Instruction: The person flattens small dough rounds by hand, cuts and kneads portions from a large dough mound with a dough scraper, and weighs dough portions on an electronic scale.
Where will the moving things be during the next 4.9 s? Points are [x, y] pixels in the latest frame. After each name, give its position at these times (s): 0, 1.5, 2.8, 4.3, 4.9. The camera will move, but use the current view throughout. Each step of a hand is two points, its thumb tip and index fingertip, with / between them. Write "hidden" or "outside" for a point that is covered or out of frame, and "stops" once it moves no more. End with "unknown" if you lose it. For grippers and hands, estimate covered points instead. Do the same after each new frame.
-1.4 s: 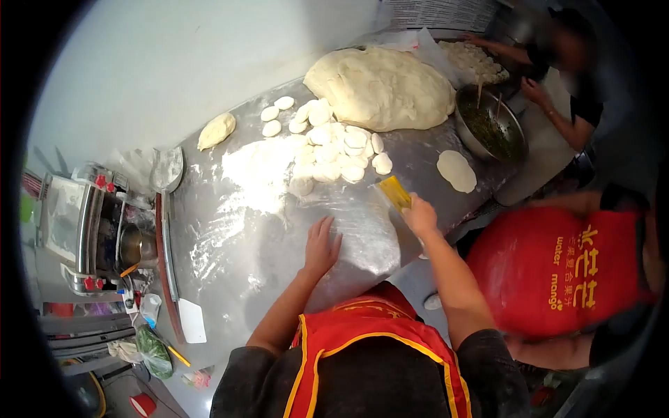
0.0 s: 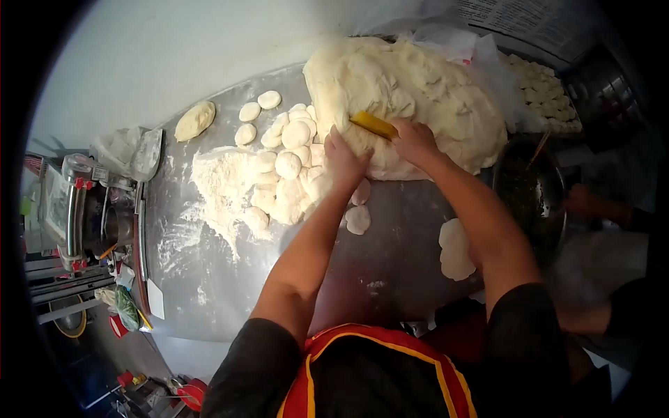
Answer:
yellow dough scraper: [373, 125] [431, 240] [433, 177] [389, 118] [391, 203]
large cut dough portion: hidden [388, 161] [376, 147] [368, 166] [361, 153]
left hand: [371, 151]/[336, 126] [398, 170]/[407, 159] [377, 164]/[352, 120] [364, 184]/[352, 154] [347, 143]/[324, 137]
right hand: [397, 137]/[395, 127] [435, 244]/[454, 236] [458, 195]/[452, 171] [415, 150]/[406, 112] [399, 194]/[403, 179]

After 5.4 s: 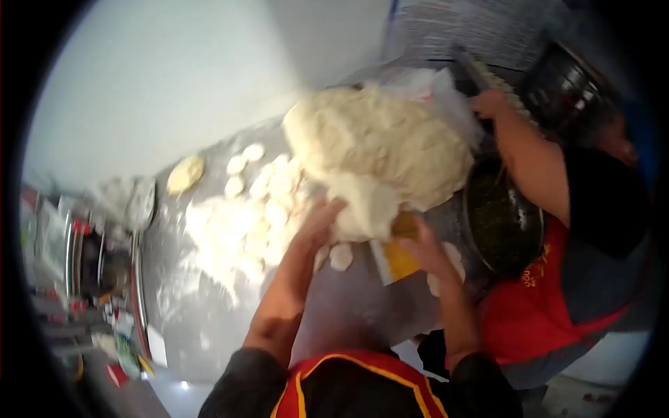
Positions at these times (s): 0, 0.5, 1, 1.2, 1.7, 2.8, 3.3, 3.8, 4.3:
yellow dough scraper: [396, 251] [523, 395] [314, 376] [324, 346] [392, 267] [311, 144] [293, 141] [286, 141] [332, 172]
large cut dough portion: [363, 205] [436, 417] [201, 344] [199, 321] stops
left hand: [345, 201]/[350, 192] outside [181, 354]/[174, 334] [202, 340]/[188, 331] [310, 226]/[296, 213] [293, 163]/[277, 144] [318, 167]/[296, 159] [315, 171]/[298, 165] [319, 178]/[308, 158]
right hand: [401, 240]/[400, 220] outside/[476, 387] [332, 387]/[331, 377] [337, 353]/[340, 341] [397, 281]/[411, 265] [336, 154]/[317, 121] [315, 153]/[293, 126] [301, 152]/[283, 129] [363, 193]/[343, 172]

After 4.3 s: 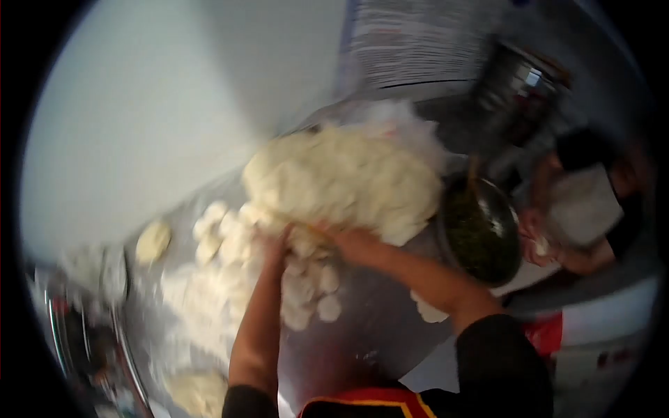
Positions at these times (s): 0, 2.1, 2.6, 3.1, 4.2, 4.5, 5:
yellow dough scraper: [306, 228] outside outside outside [294, 264] [269, 221] [290, 233]
small cut dough strip: [284, 232] hidden hidden outside hidden hidden hidden
left hand: [291, 232]/[277, 212] outside outside outside/[170, 413] [268, 388]/[248, 377] [265, 374]/[245, 363] [266, 373]/[247, 361]
right hand: [342, 245]/[318, 226] outside/[194, 417] outside outside/[362, 394] [321, 271]/[299, 255] [290, 233]/[264, 223] [318, 239]/[287, 229]

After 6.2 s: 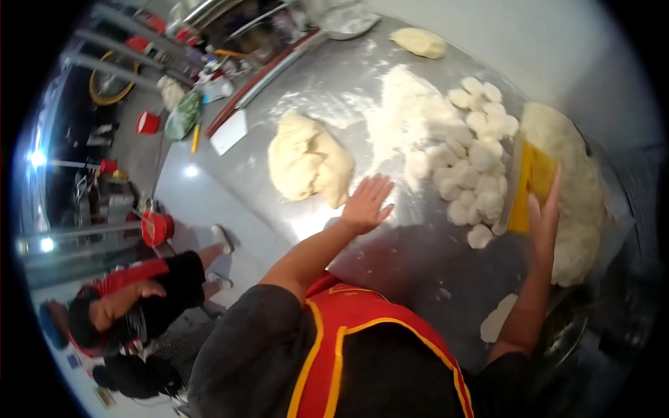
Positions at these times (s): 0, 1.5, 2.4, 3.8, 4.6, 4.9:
yellow dough scraper: [527, 185] [382, 253] [383, 245] stops
large cut dough portion: [309, 160] [309, 174] [314, 165] [290, 163] stops
left hand: [389, 205]/[390, 184] [295, 140]/[289, 153] [291, 147]/[290, 141] [249, 167]/[281, 161] [232, 170]/[258, 164] [223, 167]/[250, 164]
right hand: [536, 196]/[560, 166] [385, 268]/[420, 260] [401, 269]/[426, 262] [283, 170]/[282, 162] [248, 176]/[249, 176] [254, 165]/[251, 168]

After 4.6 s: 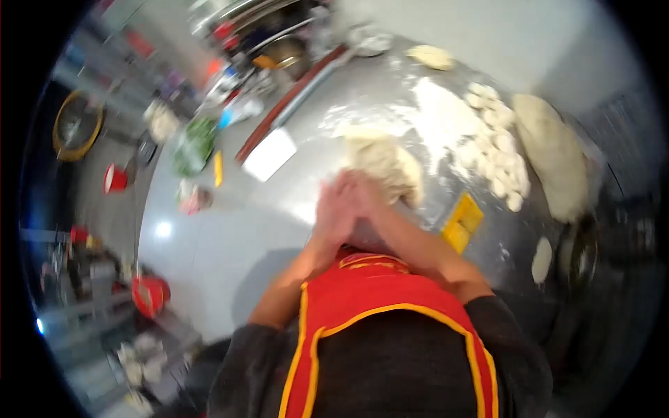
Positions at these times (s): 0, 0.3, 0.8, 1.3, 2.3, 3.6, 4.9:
left hand: [322, 183]/[349, 173] [307, 181]/[335, 176] [312, 183]/[337, 178] [303, 177]/[331, 175] [306, 172]/[327, 175] [323, 176]/[322, 174] [339, 164]/[334, 178]
right hand: [338, 188]/[333, 190] [319, 181]/[315, 185] [323, 173]/[316, 176] [319, 170]/[315, 172] [326, 172]/[321, 173] [336, 181]/[338, 175] [401, 203]/[399, 189]

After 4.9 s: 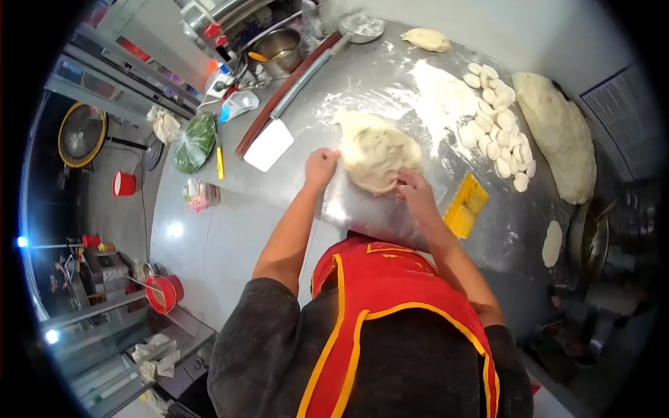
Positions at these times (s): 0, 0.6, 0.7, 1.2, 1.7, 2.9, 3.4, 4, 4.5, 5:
large cut dough portion: [377, 153] [373, 159] [361, 161] [353, 189] [353, 142] [361, 160] [369, 156] [364, 172] [374, 153] [370, 155]
left hand: [337, 151]/[334, 165] [348, 94]/[351, 99] [371, 98]/[367, 108] [332, 198]/[326, 179] [330, 109]/[323, 114] [335, 136]/[336, 123] [348, 123]/[344, 115] [322, 156]/[322, 157] [345, 121]/[344, 121] [339, 126]/[339, 123]
right hand: [400, 186]/[399, 172] [380, 127]/[383, 130] [366, 144]/[372, 138] [349, 218]/[357, 194] [357, 117]/[363, 106] [369, 176]/[371, 173] [382, 153]/[392, 140] [385, 186]/[402, 194] [402, 155]/[426, 149] [398, 167]/[419, 153]

